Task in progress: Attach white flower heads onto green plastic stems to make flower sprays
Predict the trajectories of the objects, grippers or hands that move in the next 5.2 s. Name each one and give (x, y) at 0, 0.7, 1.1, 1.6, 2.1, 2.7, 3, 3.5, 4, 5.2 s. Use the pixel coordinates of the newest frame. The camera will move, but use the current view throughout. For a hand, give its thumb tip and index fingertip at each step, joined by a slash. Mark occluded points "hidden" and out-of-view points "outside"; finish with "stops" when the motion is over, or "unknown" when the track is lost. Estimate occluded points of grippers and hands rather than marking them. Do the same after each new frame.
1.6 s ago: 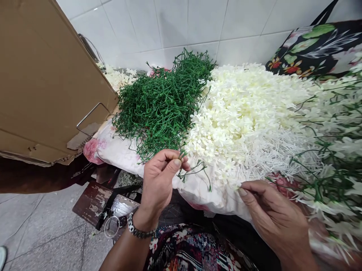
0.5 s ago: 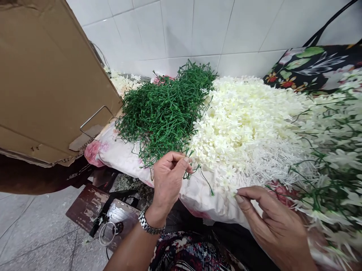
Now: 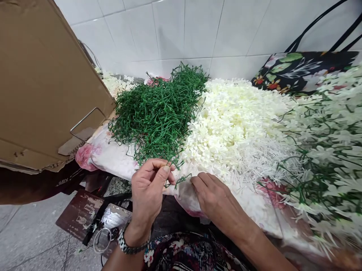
branched green plastic stem: (171, 169) (130, 166) (197, 187) (223, 197) (225, 200) (224, 199) (221, 197) (221, 197) (222, 197) (227, 199)
white flower head: hidden hidden (220, 187) (235, 203) (232, 202) (230, 199) (227, 197) (227, 199) (228, 199) (232, 201)
left hand: (169, 166)/(170, 170) (131, 170)/(130, 173) (201, 186)/(192, 190) (231, 198)/(217, 200) (228, 201)/(225, 206) (227, 197)/(225, 204) (223, 197)/(222, 203) (227, 196)/(220, 200) (227, 195)/(221, 200) (226, 200)/(228, 208)
right hand: (199, 187)/(192, 192) (196, 179)/(190, 184) (223, 188)/(220, 187) (242, 202)/(241, 210) (240, 203)/(237, 210) (233, 200)/(231, 205) (229, 199)/(226, 204) (230, 206)/(228, 199) (236, 203)/(233, 203) (236, 203)/(230, 206)

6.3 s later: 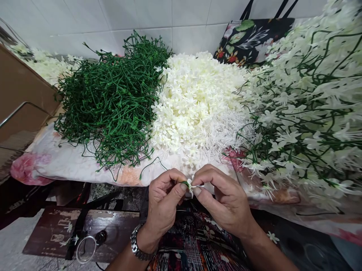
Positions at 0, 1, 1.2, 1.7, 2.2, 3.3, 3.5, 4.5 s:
branched green plastic stem: (186, 184) (183, 179) (177, 181) (183, 186) (187, 179) (182, 182) stops
left hand: (188, 182)/(186, 187) (183, 179)/(182, 183) (184, 178)/(180, 181) (182, 184)/(185, 186) (186, 178)/(187, 184) (179, 178)/(184, 183) (178, 177)/(180, 180) (179, 176)/(180, 181)
right hand: (198, 186)/(194, 190) (196, 190)/(191, 187) (199, 195)/(192, 190) (195, 184)/(191, 189) (197, 178)/(194, 184) (210, 192)/(200, 188) (222, 173)/(214, 175) (213, 163)/(205, 163)

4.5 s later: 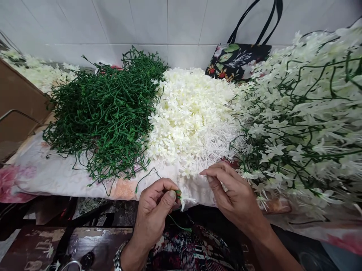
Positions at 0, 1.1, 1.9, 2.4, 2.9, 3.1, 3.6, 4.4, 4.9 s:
branched green plastic stem: (178, 195) (181, 198) (187, 204) (189, 203) (193, 204) (193, 205) (193, 205) (189, 197) (191, 201)
white flower head: (183, 199) (186, 203) (194, 218) (196, 219) (199, 217) (198, 215) (198, 215) (195, 214) (197, 222)
white flower head: (188, 172) (188, 172) (193, 190) (192, 189) (197, 195) (195, 196) (197, 194) (198, 198) (198, 200)
left hand: (177, 191)/(178, 195) (179, 192)/(182, 200) (192, 192)/(198, 198) (194, 195)/(198, 208) (200, 196)/(200, 202) (197, 197)/(201, 207) (195, 196)/(197, 210) (189, 194)/(192, 199) (191, 198)/(192, 200)
right hand: (210, 175)/(202, 176) (202, 171)/(197, 176) (201, 189)/(199, 193) (198, 189)/(197, 193) (202, 194)/(200, 199) (199, 195)/(197, 200) (199, 195)/(197, 197) (203, 216)/(199, 219) (204, 198)/(204, 203)

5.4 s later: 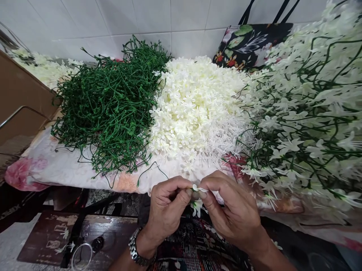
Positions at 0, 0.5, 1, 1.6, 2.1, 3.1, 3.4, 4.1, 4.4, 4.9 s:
branched green plastic stem: (191, 193) (189, 189) (188, 192) (194, 189) (185, 189) (186, 184) (186, 183) (187, 166) (180, 167) (183, 171)
white flower head: (197, 208) (195, 203) (194, 207) (197, 202) (193, 199) (183, 250) (189, 237) (183, 210) (183, 212) (191, 232)
white flower head: (196, 188) (192, 183) (193, 189) (197, 185) (192, 181) (166, 253) (171, 244) (175, 225) (177, 218) (176, 242)
left hand: (191, 189)/(197, 194) (193, 183)/(193, 197) (188, 187)/(190, 192) (192, 185)/(196, 194) (186, 180)/(184, 184) (203, 195)/(212, 191) (189, 183)/(196, 189) (178, 168)/(185, 172) (181, 168)/(181, 173) (196, 176)/(188, 181)
right hand: (202, 189)/(199, 194) (198, 184)/(196, 190) (207, 193)/(203, 186) (201, 183)/(200, 190) (211, 183)/(206, 178) (204, 202)/(186, 200) (221, 173)/(211, 170) (222, 169)/(209, 164) (217, 175)/(209, 173) (206, 176)/(203, 179)

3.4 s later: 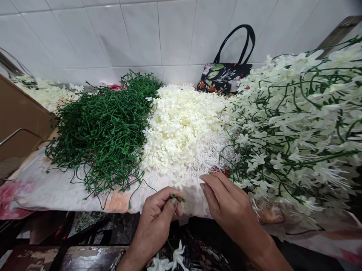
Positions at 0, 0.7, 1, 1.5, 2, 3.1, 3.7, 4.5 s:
branched green plastic stem: (176, 199) (178, 182) (171, 183) (173, 187) (171, 190) (172, 197) (176, 200) (185, 206)
white flower head: (179, 256) (175, 229) (174, 229) (181, 249) (180, 253) (179, 252) (181, 253) (181, 249)
white flower head: (161, 265) (166, 244) (168, 237) (166, 262) (163, 265) (167, 268) (172, 270) (176, 261)
white flower head: hidden hidden hidden (183, 188) (181, 193) (183, 199) (186, 201) (193, 201)
left hand: (179, 199)/(186, 204) (170, 185)/(177, 188) (172, 184)/(172, 190) (184, 191)/(178, 197) (186, 196)/(180, 197) (181, 201)/(180, 201) (183, 203)/(182, 208) (182, 205)/(193, 206)
right hand: (206, 187)/(198, 185) (208, 183)/(197, 179) (202, 189)/(196, 188) (193, 191)/(189, 194) (189, 192)/(186, 196) (192, 202)/(185, 203) (189, 201)/(188, 205) (199, 202)/(196, 207)

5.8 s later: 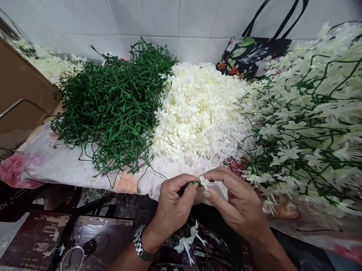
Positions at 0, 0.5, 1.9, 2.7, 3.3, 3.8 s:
branched green plastic stem: (195, 184) (197, 186) (195, 167) (197, 185) (191, 196) (191, 199)
white flower head: (195, 233) (198, 231) (193, 207) (202, 217) (196, 227) (197, 234)
white flower head: (184, 244) (189, 245) hidden (199, 227) (193, 236) (191, 242)
white flower head: (204, 182) (206, 186) (205, 180) (216, 199) (211, 211) (209, 217)
white flower head: hidden hidden hidden (205, 169) (206, 177) (206, 181)
left hand: (195, 183)/(200, 193) (196, 185)/(205, 192) (187, 161)/(191, 164) (197, 173)/(205, 182) (195, 179)/(202, 177) (198, 179)/(202, 185)
right hand: (206, 186)/(204, 182) (213, 185)/(208, 188) (223, 165)/(215, 172) (216, 171)/(210, 179) (215, 180)/(210, 186) (206, 187)/(202, 172)

